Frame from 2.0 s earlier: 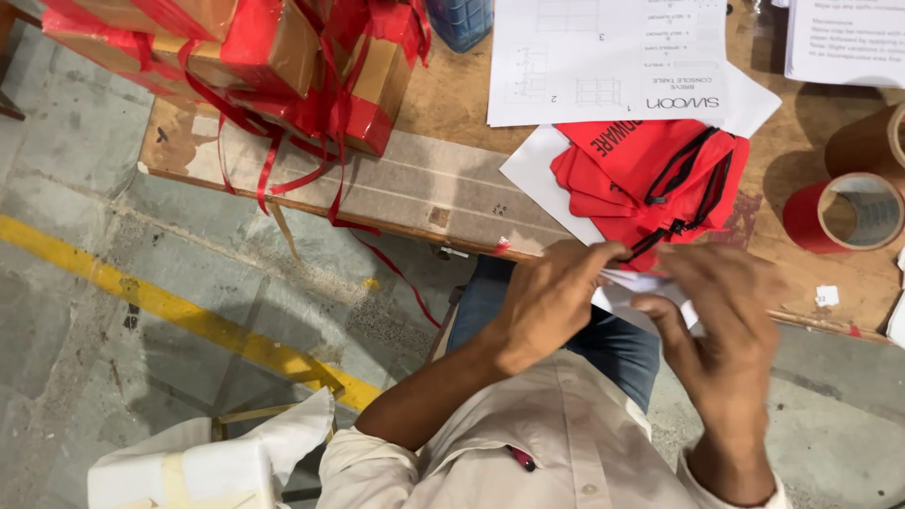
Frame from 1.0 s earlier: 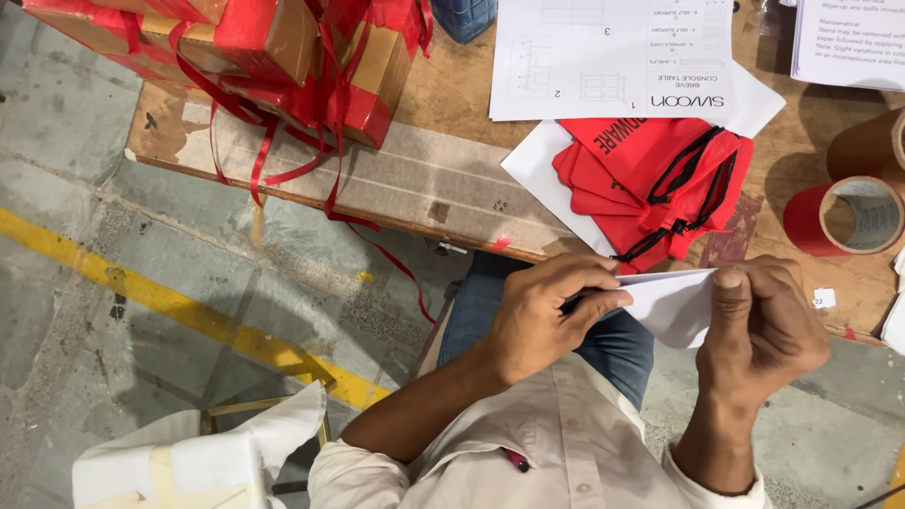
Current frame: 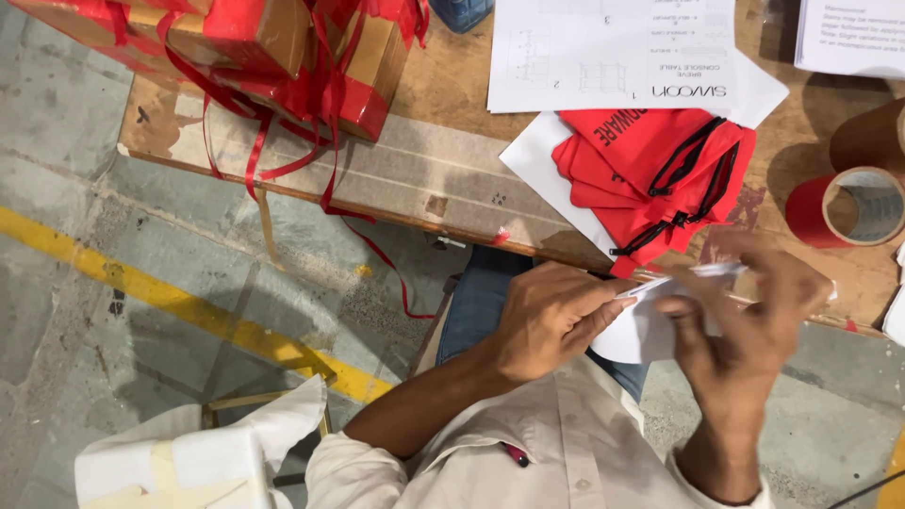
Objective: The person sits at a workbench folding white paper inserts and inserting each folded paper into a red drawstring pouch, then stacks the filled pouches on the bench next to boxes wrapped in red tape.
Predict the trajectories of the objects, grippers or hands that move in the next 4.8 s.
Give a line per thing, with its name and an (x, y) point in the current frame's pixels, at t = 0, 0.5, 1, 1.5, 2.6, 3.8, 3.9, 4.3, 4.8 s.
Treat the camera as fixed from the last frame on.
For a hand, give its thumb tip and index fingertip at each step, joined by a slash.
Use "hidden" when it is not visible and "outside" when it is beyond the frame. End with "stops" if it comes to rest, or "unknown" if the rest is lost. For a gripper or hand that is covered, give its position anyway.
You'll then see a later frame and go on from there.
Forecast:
folded white paper insert: (653, 314) (683, 310) (761, 242) (787, 272) (673, 285) (673, 290) (662, 287) (670, 276) (672, 272)
red HARDWARE zip pouch: (646, 144) (646, 144) (646, 144) (654, 153) (694, 171) (665, 178) (658, 182) (669, 189) (645, 198)
left hand: (627, 302)/(622, 288) (623, 333)/(622, 319) (683, 298)/(680, 294) (654, 197)/(658, 188) (698, 221)/(689, 213) (656, 258)/(690, 219) (654, 256)/(685, 222) (621, 253)/(628, 224) (638, 277)/(635, 242)
right hand: (674, 283)/(706, 249) (748, 297)/(746, 274) (722, 299)/(708, 296) (795, 323)/(779, 313) (698, 311)/(708, 279) (704, 263)/(690, 289) (692, 263)/(682, 291) (705, 259)/(690, 276) (708, 252)/(692, 273)

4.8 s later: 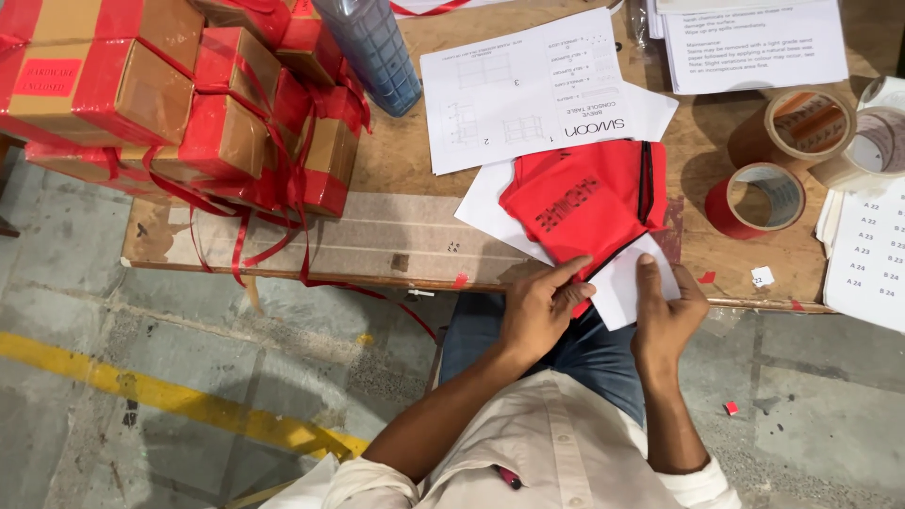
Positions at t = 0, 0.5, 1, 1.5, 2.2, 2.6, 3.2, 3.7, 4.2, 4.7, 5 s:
folded white paper insert: (628, 280) (623, 283) (635, 265) (618, 264) hidden hidden hidden hidden hidden hidden hidden
red HARDWARE zip pouch: (573, 215) (575, 207) (569, 223) (554, 222) (491, 198) (496, 198) (492, 197) stops
left hand: (594, 288)/(586, 257) (615, 264)/(625, 246) (616, 269)/(627, 243) (606, 266)/(618, 249) (507, 269)/(508, 242) (526, 275)/(517, 235) (526, 269)/(501, 236) (525, 269)/(504, 240) (498, 275)/(471, 241) (492, 280)/(480, 261) (490, 282)/(490, 280)
right hand: (654, 257)/(646, 278) (637, 262)/(625, 267) (612, 291)/(604, 284) (592, 281)/(590, 288) (533, 254)/(534, 239) (573, 235)/(560, 213) (532, 263)/(518, 242) (550, 236)/(527, 206) (511, 281)/(484, 259) (499, 277)/(493, 261) (500, 265)/(500, 252)

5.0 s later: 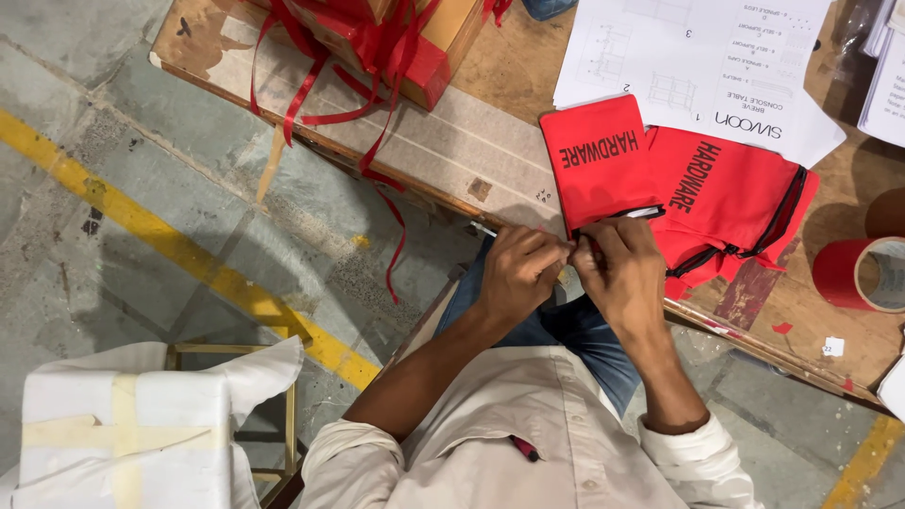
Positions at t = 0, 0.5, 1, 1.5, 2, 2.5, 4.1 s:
red HARDWARE zip pouch: (602, 163) (585, 166) (511, 137) stops
white Swoon instruction sheet: (690, 49) (690, 49) (690, 49) (690, 49) (700, 29) (690, 43) (709, 58)
left hand: (562, 256)/(565, 254) (546, 256)/(545, 243) (583, 264)/(573, 182) (618, 282)/(612, 229) (611, 268)/(606, 226) (641, 96)/(618, 73) (673, 143)/(625, 108)
right hand: (584, 242)/(588, 228) (657, 216)/(661, 212) (741, 213)/(788, 187) (694, 131)/(705, 77) (695, 129)/(693, 89) (706, 132)/(689, 109) (755, 114)/(745, 102)

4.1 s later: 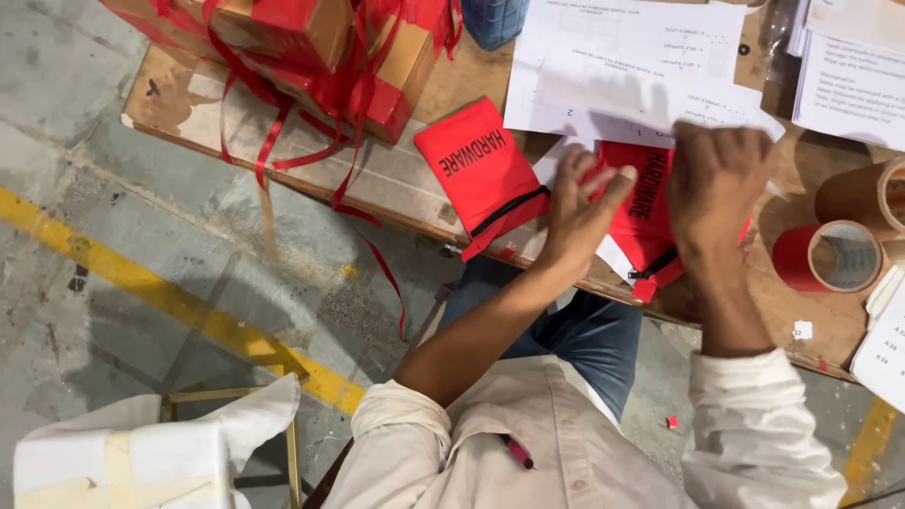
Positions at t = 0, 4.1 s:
white Swoon instruction sheet: (643, 102) (586, 195)
left hand: (626, 174)/(582, 144) (556, 223)/(540, 190)
right hand: (694, 145)/(682, 135) outside

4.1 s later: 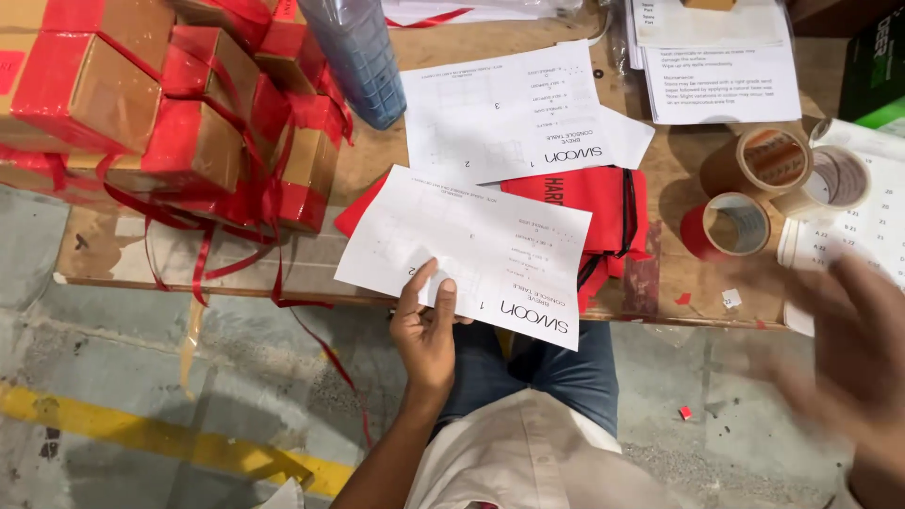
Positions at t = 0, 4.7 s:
white Swoon instruction sheet: (464, 257) (524, 302)
left hand: (450, 285)/(432, 258) (512, 333)/(500, 300)

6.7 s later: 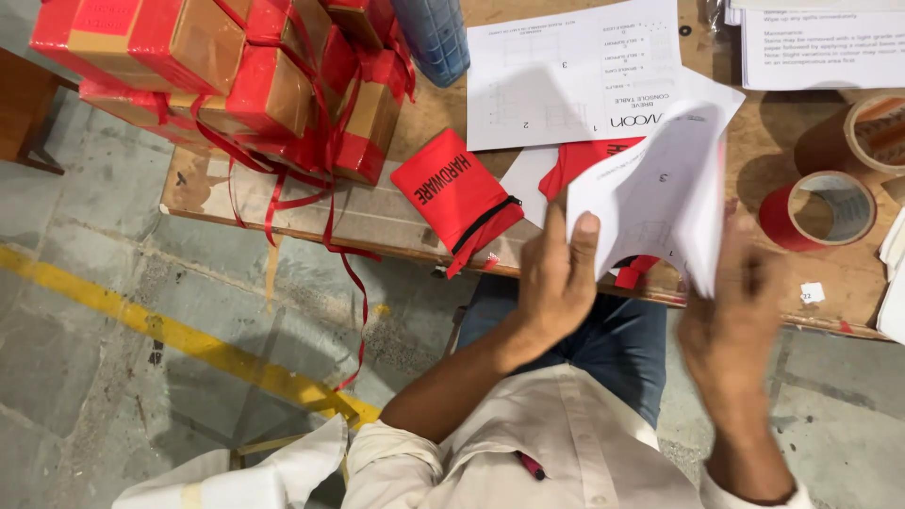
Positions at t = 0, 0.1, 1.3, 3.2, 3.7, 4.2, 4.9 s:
white Swoon instruction sheet: (653, 191) (630, 197) (663, 287) (670, 293) (588, 258) (624, 273) (613, 265)
left hand: (592, 224)/(580, 192) (602, 237)/(604, 197) (607, 210)/(589, 150) (580, 255)/(598, 264) (583, 278)/(560, 195) (565, 286)/(575, 239) (583, 274)/(578, 247)
right hand: (698, 276)/(733, 213) (638, 264)/(671, 202) (761, 228)/(755, 227) unknown

